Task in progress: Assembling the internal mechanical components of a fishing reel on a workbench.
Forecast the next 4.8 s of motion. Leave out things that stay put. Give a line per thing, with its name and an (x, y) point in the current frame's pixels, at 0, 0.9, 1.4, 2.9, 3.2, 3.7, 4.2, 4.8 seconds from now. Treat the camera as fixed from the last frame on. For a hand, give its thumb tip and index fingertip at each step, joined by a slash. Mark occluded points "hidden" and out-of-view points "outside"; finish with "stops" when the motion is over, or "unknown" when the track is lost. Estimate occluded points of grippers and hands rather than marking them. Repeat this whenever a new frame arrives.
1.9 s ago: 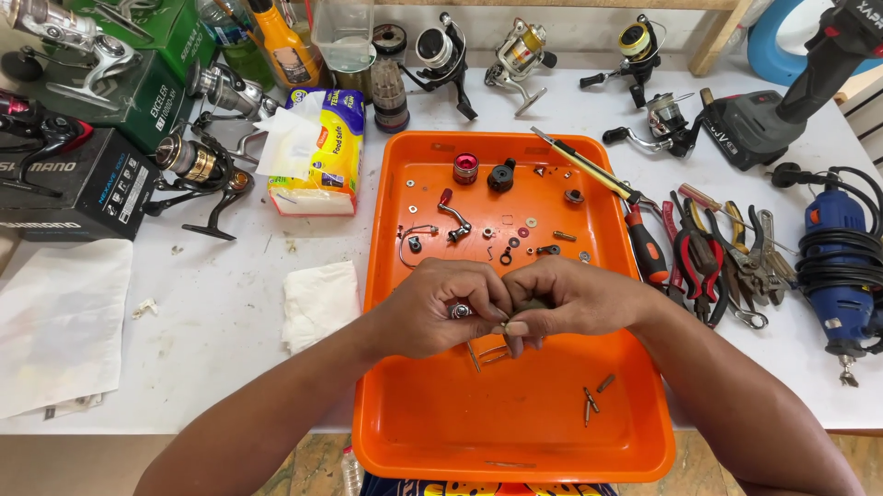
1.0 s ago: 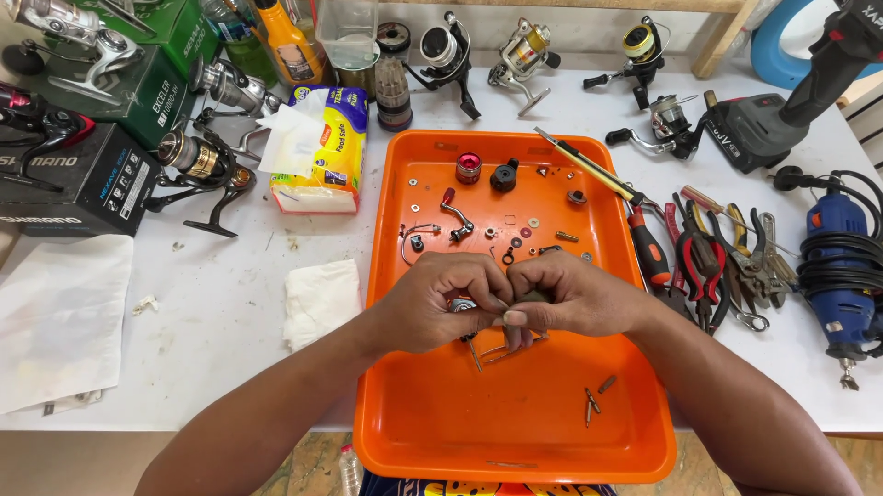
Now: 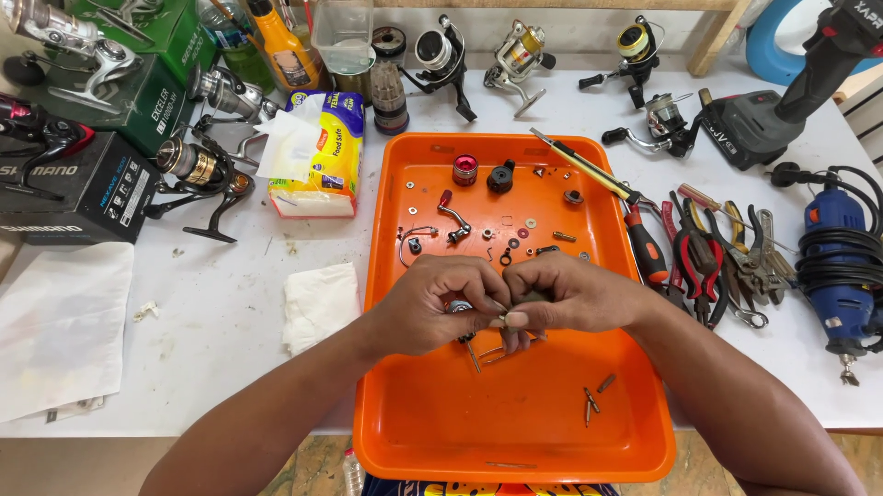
small brass gear shaft: (502, 317) hidden hidden (504, 303) (503, 301) (502, 301) (502, 302) (505, 291)
dark olive abrasive pad: (531, 298) (533, 299) (534, 300) (552, 282) (554, 284) (548, 288) (540, 293) (545, 281)
left hand: (505, 319)/(495, 315) (507, 313)/(495, 320) (506, 314)/(495, 321) (496, 308)/(492, 294) (494, 304)/(494, 290) (494, 298)/(492, 285) (492, 309)/(496, 258) (501, 303)/(503, 282)
right hand: (507, 323)/(520, 328) (506, 328)/(518, 330) (506, 330)/(523, 331) (522, 304)/(515, 301) (528, 300)/(520, 292) (519, 298)/(514, 293) (513, 302)/(505, 296) (515, 294)/(510, 284)

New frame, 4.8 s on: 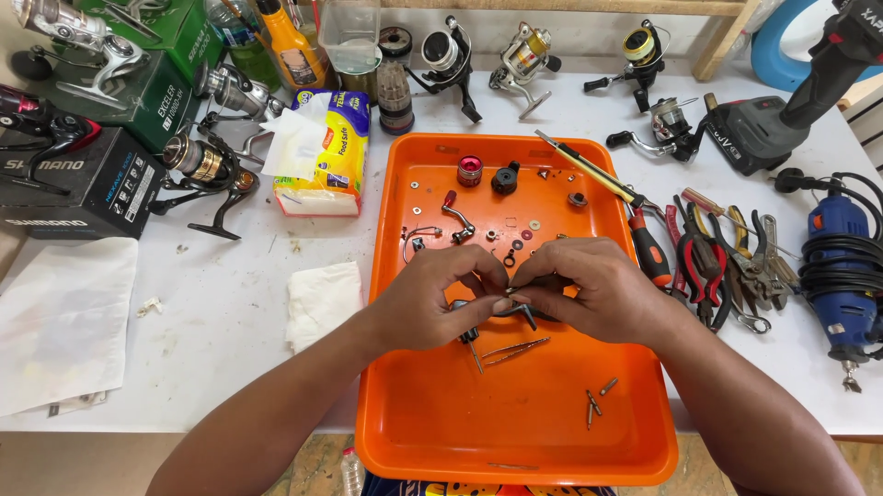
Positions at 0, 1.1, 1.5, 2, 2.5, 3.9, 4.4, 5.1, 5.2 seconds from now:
small brass gear shaft: (509, 292) (508, 305) (507, 311) (507, 314) (508, 319) (504, 325) (506, 319) (504, 326) (505, 329)
dark olive abrasive pad: (549, 282) (550, 297) (542, 299) (541, 300) (542, 304) (545, 306) (544, 304) (538, 311) (538, 311)
left hand: (505, 304)/(507, 283) (504, 305)/(514, 309) (503, 310)/(504, 323) (505, 313)/(509, 328) (504, 320)/(507, 334) (497, 326)/(509, 337) (501, 321)/(502, 332) (505, 326)/(503, 340) (512, 332)/(505, 352)
right hand: (519, 295)/(515, 286) (526, 315)/(525, 303) (515, 319)/(511, 294) (512, 322)/(512, 295) (513, 324)/(509, 302) (523, 332)/(518, 326) (518, 323)/(508, 321) (510, 331)/(502, 319) (508, 335)/(503, 323)

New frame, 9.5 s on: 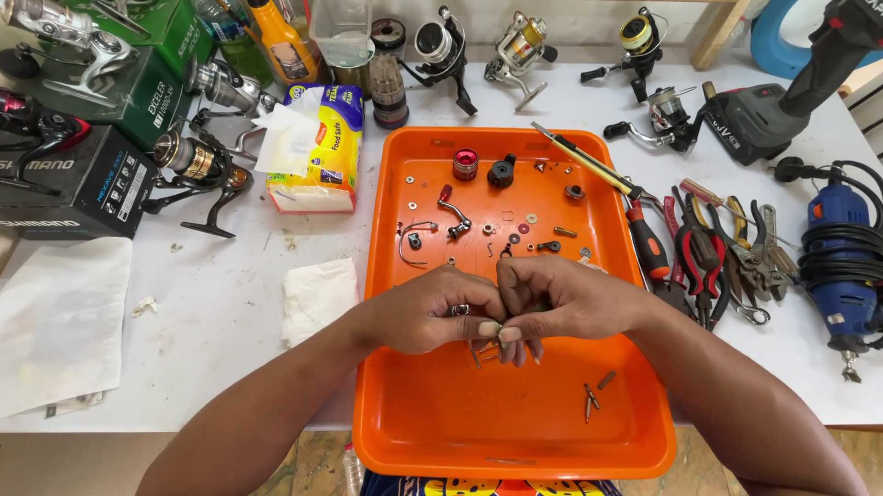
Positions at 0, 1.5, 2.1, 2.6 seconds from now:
right hand: (501, 334)/(502, 324) (502, 331)/(500, 320) (502, 333)/(505, 323) (503, 338)/(525, 320)

